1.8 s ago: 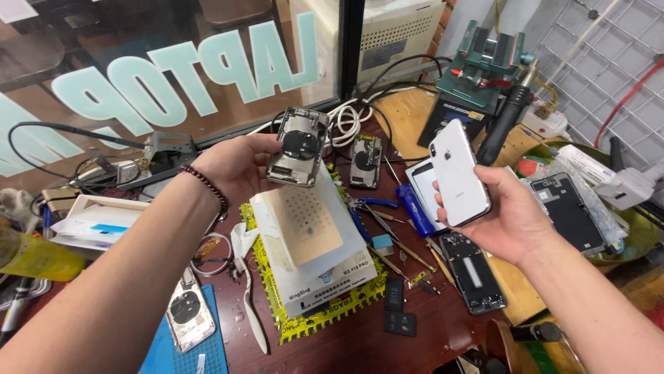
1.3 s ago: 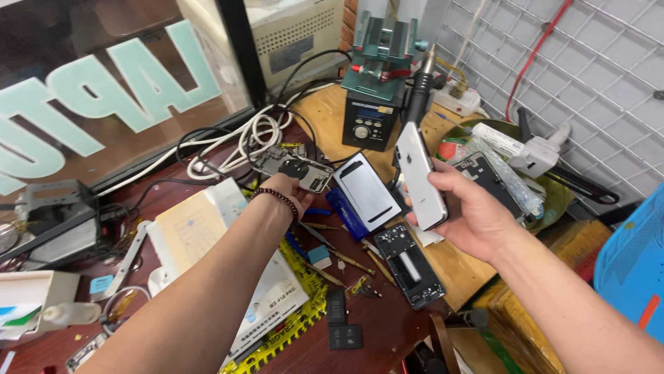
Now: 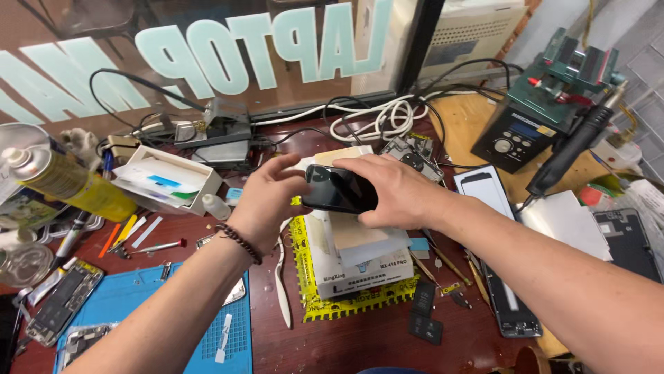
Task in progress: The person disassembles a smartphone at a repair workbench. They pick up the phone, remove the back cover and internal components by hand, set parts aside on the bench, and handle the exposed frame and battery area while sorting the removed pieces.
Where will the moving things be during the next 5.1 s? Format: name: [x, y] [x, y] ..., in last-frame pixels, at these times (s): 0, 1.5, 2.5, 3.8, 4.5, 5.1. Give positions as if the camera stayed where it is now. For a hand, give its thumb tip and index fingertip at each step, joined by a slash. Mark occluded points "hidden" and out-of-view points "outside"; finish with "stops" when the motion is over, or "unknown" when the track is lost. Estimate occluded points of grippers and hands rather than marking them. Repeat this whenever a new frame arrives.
white smartphone body: [340, 191] [345, 204] [328, 204] stops
phone screen panel: [340, 188] [347, 169] [339, 161] [338, 157] stops
left hand: [308, 179]/[304, 156] [316, 161]/[325, 165] [308, 142]/[323, 162] stops
right hand: [367, 219]/[338, 162] [396, 200]/[395, 183] [337, 197]/[334, 178] [339, 193]/[340, 186] [349, 196]/[343, 192] [329, 193]/[332, 188]

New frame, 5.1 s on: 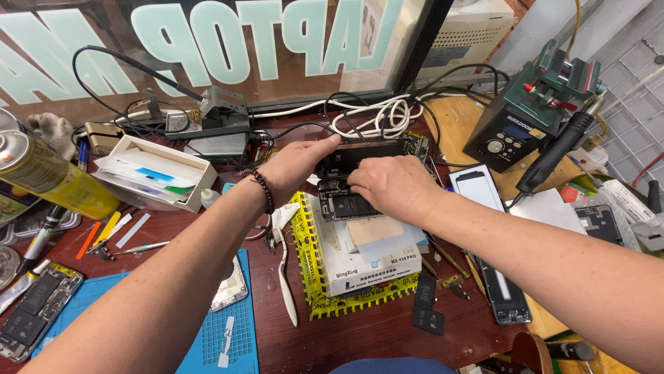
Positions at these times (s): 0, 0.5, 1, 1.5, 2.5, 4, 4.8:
phone screen panel: [362, 155] [356, 155] [359, 156] [356, 152] [357, 154] [257, 130] [140, 182]
left hand: [335, 138]/[345, 157] [335, 136]/[344, 156] [334, 136]/[344, 155] [335, 135]/[346, 156] [337, 137]/[345, 156] [231, 145]/[242, 140] [128, 192]/[111, 183]
right hand: [355, 191]/[356, 186] [357, 188]/[363, 187] [360, 194]/[362, 193] [350, 189]/[360, 185] [363, 179]/[360, 176] [388, 139]/[372, 141] [374, 228]/[355, 164]

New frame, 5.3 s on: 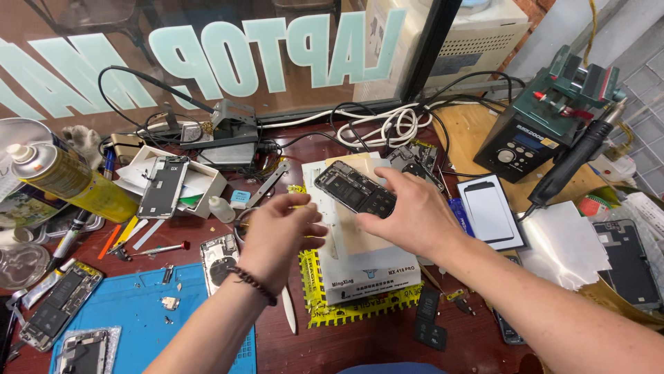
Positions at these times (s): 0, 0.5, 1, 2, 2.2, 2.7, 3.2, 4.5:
white smartphone body: [355, 190] [363, 213] [357, 224] [359, 226] [364, 206] [377, 187] [375, 194] [376, 194]
left hand: [307, 207]/[309, 202] [338, 212]/[353, 214] [337, 226]/[346, 223] [340, 228]/[347, 223] [340, 214]/[348, 202] [351, 196]/[363, 179] [349, 204]/[358, 186] [348, 204]/[360, 183]
right hand: [362, 220]/[379, 168] [391, 201]/[378, 197] [377, 217]/[364, 218] [380, 218]/[367, 218] [385, 199]/[370, 197] [409, 180]/[386, 173] [407, 188]/[384, 180] [409, 188]/[385, 181]

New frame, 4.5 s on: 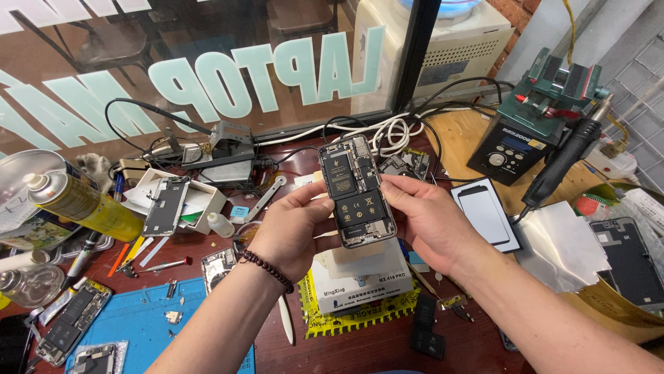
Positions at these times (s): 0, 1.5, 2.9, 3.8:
white smartphone body: [357, 191] [358, 196] [358, 202] [357, 220]
left hand: [332, 201]/[344, 182] [333, 207]/[344, 190] [335, 212]/[344, 196] [344, 220]/[342, 214]
right hand: [387, 184]/[367, 179] [389, 185]/[368, 182] [389, 195]/[370, 191] [361, 197]/[363, 196]

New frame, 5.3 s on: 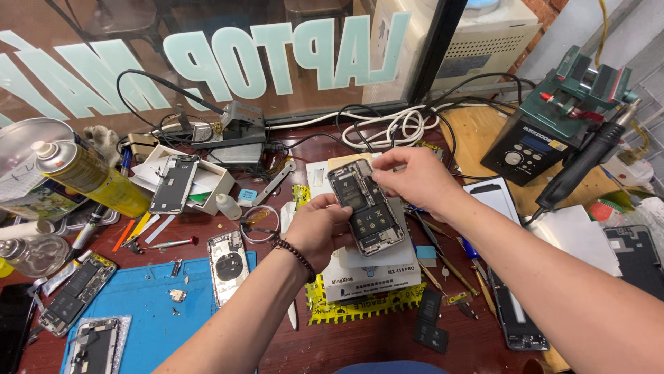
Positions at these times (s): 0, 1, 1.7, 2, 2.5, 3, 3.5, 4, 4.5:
white smartphone body: [365, 207] [360, 193] [358, 196] [360, 198] [363, 198] [358, 196] [362, 198] [365, 200] [362, 208]
left hand: [349, 206]/[349, 200] [356, 170]/[352, 165] [354, 173]/[350, 171] [357, 175]/[353, 172] [358, 178]/[354, 172] [355, 170]/[355, 167] [350, 177]/[351, 170] [358, 178]/[357, 169] [356, 184]/[357, 179]
right hand: [375, 176]/[372, 167] [371, 170]/[364, 149] [365, 167]/[359, 148] [366, 169]/[363, 150] [367, 170]/[369, 155] [370, 176]/[356, 157] [366, 175]/[357, 161] [367, 178]/[360, 162] [365, 188]/[356, 171]

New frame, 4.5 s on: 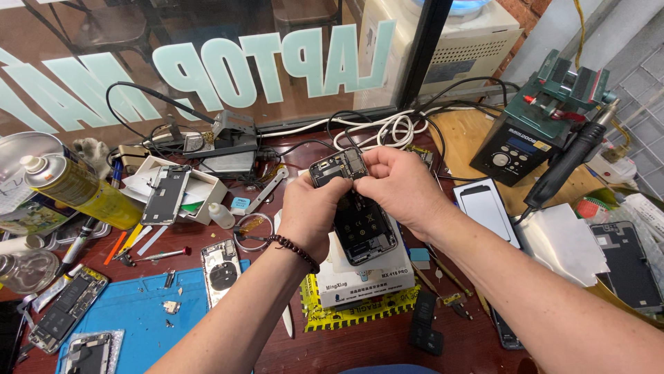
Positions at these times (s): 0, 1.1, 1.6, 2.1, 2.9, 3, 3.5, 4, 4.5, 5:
white smartphone body: [355, 205] [356, 203] [354, 203] [356, 204] [355, 189] [356, 189] [363, 195] [360, 196] [361, 196] [325, 197]
left hand: [348, 182]/[350, 177] [349, 180]/[349, 175] [343, 180]/[343, 173] [349, 180]/[349, 173] [349, 177]/[352, 164] [349, 178]/[352, 163] [349, 176]/[350, 168] [342, 177]/[344, 168] [342, 176]/[343, 166] [303, 186]/[306, 183]
right hand: [358, 185]/[348, 169] [358, 178]/[350, 166] [356, 182]/[343, 165] [360, 179]/[348, 166] [362, 172]/[357, 158] [362, 171]/[357, 158] [365, 170]/[355, 155] [362, 174]/[351, 158] [359, 173]/[352, 166] [372, 198]/[361, 197]

